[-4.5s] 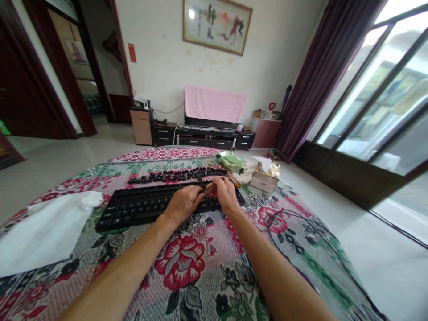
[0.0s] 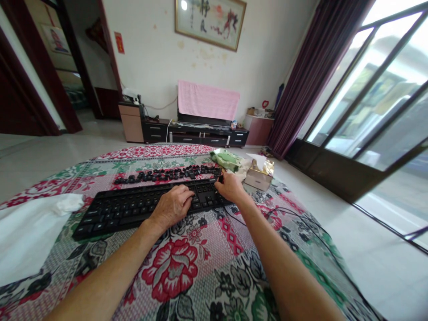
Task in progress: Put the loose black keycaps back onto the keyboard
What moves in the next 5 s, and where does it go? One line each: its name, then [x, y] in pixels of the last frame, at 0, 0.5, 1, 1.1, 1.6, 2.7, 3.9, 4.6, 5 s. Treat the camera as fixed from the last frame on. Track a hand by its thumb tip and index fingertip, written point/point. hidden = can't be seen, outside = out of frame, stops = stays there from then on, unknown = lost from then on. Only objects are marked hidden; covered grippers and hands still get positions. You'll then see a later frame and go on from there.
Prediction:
black-handled wire keycap puller: [220, 179] [226, 181] [215, 171] [212, 175] [203, 180] [218, 166] [217, 162] [218, 164] [220, 165]
black keycap: hidden [217, 192] [208, 184] [200, 188] [193, 193] [212, 171] hidden hidden hidden
left hand: [191, 198]/[194, 196] [191, 198]/[194, 197] [190, 198]/[194, 193] [194, 198]/[195, 189] [196, 195]/[190, 197] [188, 194]/[190, 193] [194, 198]/[192, 193] [193, 198]/[192, 196] [198, 212]/[194, 196]
right hand: [217, 183]/[218, 183] [221, 183]/[220, 185] [211, 175]/[211, 177] [206, 175]/[206, 178] [197, 179]/[198, 184] [213, 171]/[213, 169] [218, 165]/[212, 163] [209, 174]/[209, 175] [223, 159]/[216, 165]

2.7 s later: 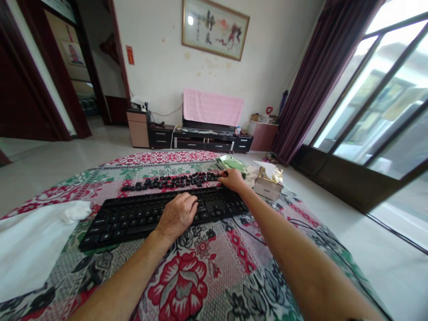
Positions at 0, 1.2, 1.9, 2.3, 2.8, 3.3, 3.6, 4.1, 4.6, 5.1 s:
black-handled wire keycap puller: [225, 174] [224, 170] [226, 172] [227, 173] [225, 180] [228, 188] [227, 181] [204, 194] [197, 193] [194, 192]
left hand: [196, 203]/[197, 202] [201, 208]/[199, 202] [201, 208]/[199, 205] [206, 222]/[201, 205] [204, 222]/[202, 205] [197, 227]/[194, 202] [190, 228]/[190, 203] stops
right hand: [220, 179]/[220, 177] [226, 173]/[219, 171] [216, 182]/[215, 183] [231, 167]/[224, 172] [225, 177]/[223, 181] [225, 193]/[222, 192] [221, 185]/[219, 184] [200, 200]/[196, 200] [195, 200]/[191, 202] [192, 193]/[193, 196]

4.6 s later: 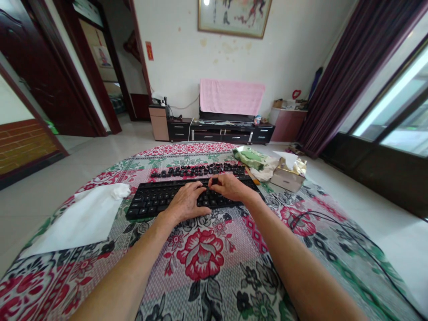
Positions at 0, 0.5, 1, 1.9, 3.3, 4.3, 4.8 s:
black-handled wire keycap puller: [215, 181] [212, 180] [218, 178] [209, 186] [237, 164] [237, 157] [219, 176]
black keycap: hidden hidden [214, 192] [204, 193] [232, 169] hidden hidden
left hand: [209, 211]/[206, 190] [209, 211]/[206, 190] [209, 211]/[206, 190] [207, 194]/[204, 193] [203, 193]/[205, 183] [202, 193]/[204, 187] [200, 195]/[200, 193]
right hand: [213, 187]/[209, 189] [210, 181]/[211, 184] [216, 178]/[214, 181] [215, 174]/[210, 176] [235, 170]/[233, 168] [240, 152]/[233, 159] [213, 180]/[213, 177]

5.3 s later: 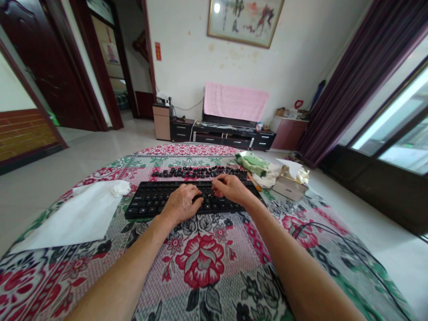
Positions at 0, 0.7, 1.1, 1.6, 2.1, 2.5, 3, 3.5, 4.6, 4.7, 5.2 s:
black-handled wire keycap puller: [219, 182] [212, 185] [212, 186] [220, 181] [214, 182] [219, 178] [211, 183] [219, 178] [232, 171] [231, 171] [238, 160]
black keycap: hidden hidden hidden [211, 196] [203, 195] [205, 195] [201, 192] [208, 186] [228, 177] [228, 177] hidden
left hand: [202, 198]/[202, 195] [205, 201]/[203, 195] [210, 209]/[205, 195] [209, 209]/[204, 194] [205, 199]/[206, 195] [204, 199]/[206, 197] [201, 194]/[204, 189] [202, 194]/[206, 180] [201, 196]/[207, 181] [201, 196]/[207, 181] [194, 188]/[198, 183]
right hand: [212, 182]/[213, 186] [208, 186]/[208, 188] [209, 189]/[211, 188] [216, 185]/[215, 190] [206, 184]/[206, 188] [209, 186]/[209, 190] [201, 193]/[205, 195] [212, 184]/[213, 184] [230, 176]/[229, 175] [231, 177]/[229, 175] [242, 160]/[234, 164]

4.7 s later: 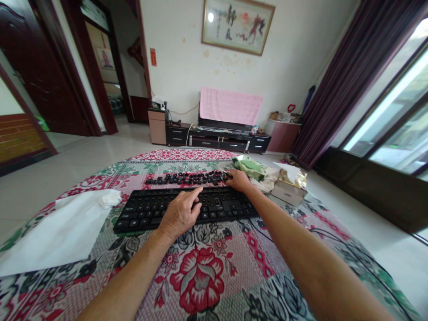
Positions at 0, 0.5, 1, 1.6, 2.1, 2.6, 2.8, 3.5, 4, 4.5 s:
black-handled wire keycap puller: [229, 176] [236, 166] [210, 189] [202, 191] [207, 187] [207, 188] [207, 188] [205, 192] [209, 188] [229, 175]
black keycap: hidden hidden hidden hidden [199, 202] [195, 202] [196, 202] [194, 200] [200, 197] [224, 182]
left hand: [198, 204]/[203, 188] [190, 196]/[194, 191] [188, 197]/[191, 195] [189, 200]/[193, 198] [190, 200]/[193, 199] [195, 204]/[198, 200] [195, 204]/[198, 203] [191, 203]/[196, 204] [194, 203]/[198, 199] [193, 203]/[198, 200]
right hand: [228, 182]/[227, 180] [239, 165]/[232, 170] [205, 196]/[202, 196] [198, 196]/[199, 205] [202, 191]/[201, 199] [202, 187]/[198, 195] [203, 187]/[199, 194] [198, 199]/[200, 201] [205, 195]/[205, 195] [226, 181]/[226, 180]

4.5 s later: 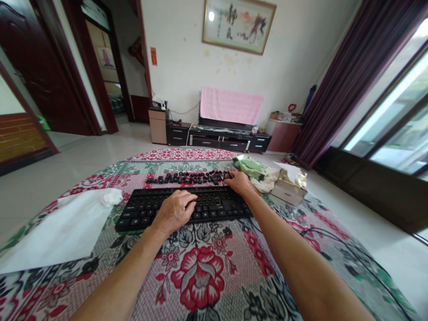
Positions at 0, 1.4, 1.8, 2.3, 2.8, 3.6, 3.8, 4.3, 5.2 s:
black-handled wire keycap puller: [229, 175] [228, 175] [227, 175] [226, 177] [237, 180] [201, 190] [199, 191] [198, 188] [202, 184]
left hand: [194, 203]/[198, 199] [193, 203]/[197, 201] [194, 203]/[197, 201] [194, 203]/[197, 202] [193, 200]/[196, 199] [187, 202]/[190, 203] [187, 203]/[189, 203] [188, 204]/[190, 203] [191, 205]/[192, 200]
right hand: [227, 180]/[226, 179] [224, 183]/[225, 182] [223, 182]/[225, 182] [224, 181]/[226, 181] [242, 175]/[234, 179] [197, 197]/[195, 196] [196, 198]/[192, 198] [195, 193]/[193, 199] [196, 185]/[195, 190]

